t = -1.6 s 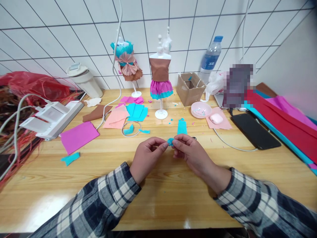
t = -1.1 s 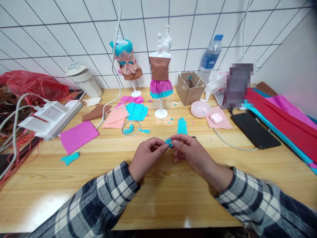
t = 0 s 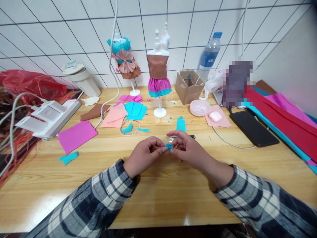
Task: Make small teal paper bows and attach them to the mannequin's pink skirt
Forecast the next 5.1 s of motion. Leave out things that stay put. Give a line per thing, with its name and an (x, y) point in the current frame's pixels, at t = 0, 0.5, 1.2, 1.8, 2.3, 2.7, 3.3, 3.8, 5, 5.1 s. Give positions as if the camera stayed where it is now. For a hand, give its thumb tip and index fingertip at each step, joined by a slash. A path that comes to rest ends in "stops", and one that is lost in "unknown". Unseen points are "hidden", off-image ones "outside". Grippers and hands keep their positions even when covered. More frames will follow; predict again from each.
small teal paper bow: (169, 147) (167, 147) (166, 147) (168, 146) (168, 148) (168, 151) (167, 160) (169, 154) stops
left hand: (168, 149)/(164, 151) (168, 148)/(165, 150) (167, 148)/(164, 149) (169, 149)/(166, 149) (168, 149)/(165, 150) (163, 150)/(165, 150) (161, 152)/(165, 151) (133, 133)/(133, 130) (122, 133)/(122, 130) (126, 137)/(125, 136)
right hand: (170, 151)/(167, 137) (169, 151)/(168, 139) (170, 150)/(169, 148) (170, 146)/(171, 148) (170, 147)/(171, 149) (167, 154)/(165, 142) (173, 155)/(169, 158) (180, 147)/(171, 151) (185, 135)/(177, 136) (185, 135)/(177, 136)

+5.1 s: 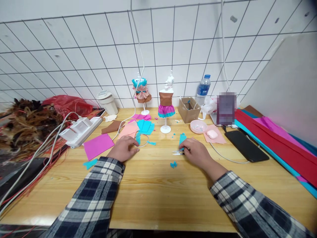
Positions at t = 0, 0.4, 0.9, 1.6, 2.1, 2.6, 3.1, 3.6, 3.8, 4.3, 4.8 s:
thin white tape roll: (141, 139) (144, 139) (139, 137) (164, 147) (161, 148) (165, 151) (149, 140) stops
small teal paper scrap: (138, 139) (147, 148) (147, 151) (149, 136) stops
left hand: (139, 148)/(138, 147) (137, 136)/(137, 137) (144, 142)/(146, 140) (170, 159)/(174, 157) (167, 157)/(170, 159) (168, 157)/(171, 161) (151, 146)/(155, 145) (159, 148)/(160, 150) (168, 157)/(169, 161) (167, 155)/(168, 158) (167, 155)/(171, 160)
right hand: (187, 149)/(180, 149) (186, 149)/(180, 151) (181, 149)/(176, 148) (170, 154)/(171, 151) (170, 154)/(171, 146) (172, 155)/(170, 156) (180, 148)/(178, 149) (171, 157)/(171, 158) (169, 158)/(169, 159) (173, 153)/(171, 148) (172, 156)/(169, 154)

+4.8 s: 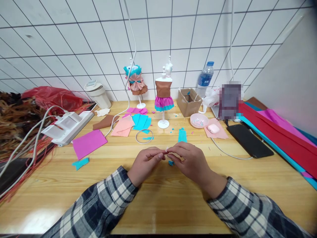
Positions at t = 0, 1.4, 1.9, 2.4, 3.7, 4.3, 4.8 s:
left hand: (165, 154)/(169, 158) (163, 156)/(162, 161) (163, 158)/(163, 163) (166, 159)/(169, 160) (158, 158)/(165, 157) (161, 157)/(167, 156) (162, 157)/(164, 157)
right hand: (170, 154)/(167, 152) (166, 158)/(163, 157) (166, 158)/(164, 158) (169, 151)/(171, 153) (183, 126)/(180, 124) (166, 155)/(166, 155) (167, 154)/(166, 154)

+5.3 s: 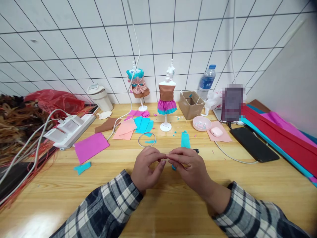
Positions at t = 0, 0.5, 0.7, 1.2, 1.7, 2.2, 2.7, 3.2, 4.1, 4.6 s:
left hand: (165, 161)/(169, 159) (166, 160)/(169, 159) (166, 160)/(169, 159) (168, 161)/(172, 159) (166, 157)/(170, 155) (167, 161)/(173, 159) (172, 162)/(176, 161) (162, 154)/(164, 148) (171, 162)/(169, 160) (171, 163)/(170, 165)
right hand: (171, 160)/(165, 157) (172, 159)/(167, 159) (174, 157)/(170, 151) (172, 159)/(172, 158) (176, 153)/(174, 155) (172, 158)/(171, 158) (174, 157)/(175, 161) (178, 159)/(173, 138) (180, 162)/(176, 135) (174, 163)/(176, 136)

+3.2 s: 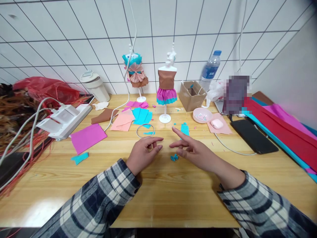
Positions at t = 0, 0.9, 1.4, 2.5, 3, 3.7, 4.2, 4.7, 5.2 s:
small teal paper bow: (174, 157) (173, 155) (169, 154) (172, 157) (169, 154) stops
left hand: (161, 145)/(163, 140) (170, 153)/(168, 152) (170, 155)/(168, 156) (170, 156)/(170, 159) (168, 152)/(166, 156) (167, 152)/(167, 155) (169, 154)/(169, 155) (170, 155)/(168, 158) (168, 152)/(167, 155)
right hand: (177, 151)/(173, 129) (178, 154)/(176, 126) (173, 154)/(176, 127) (172, 155)/(173, 130) (172, 153)/(170, 153) (171, 151)/(168, 152) (172, 152)/(169, 152) (174, 149)/(174, 145) (174, 153)/(173, 153)

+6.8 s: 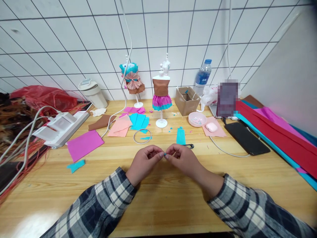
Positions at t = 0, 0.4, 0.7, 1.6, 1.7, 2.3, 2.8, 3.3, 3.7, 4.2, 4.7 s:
small teal paper bow: (165, 155) (164, 152) (164, 156) (165, 148) (166, 147) (172, 137) (174, 118) (159, 101) (151, 109) stops
mannequin with brown top and pink skirt: (161, 96) (161, 96) (161, 96) (161, 96) (161, 96) (159, 97) (152, 104) (149, 109) (146, 106) (147, 107) (144, 106)
left hand: (165, 153)/(163, 153) (165, 155)/(163, 158) (166, 159)/(163, 162) (166, 152)/(164, 157) (167, 152)/(165, 156) (164, 115)/(160, 113) (159, 137)/(161, 140) (155, 142)/(157, 144) stops
right hand: (165, 156)/(166, 156) (166, 153)/(168, 153) (166, 156)/(164, 151) (166, 148)/(167, 149) (168, 146)/(169, 147) (173, 138)/(174, 138) (178, 119)/(176, 121) (164, 99)/(164, 103) (154, 109)/(154, 111) (157, 107)/(157, 110) (157, 108)/(157, 110)

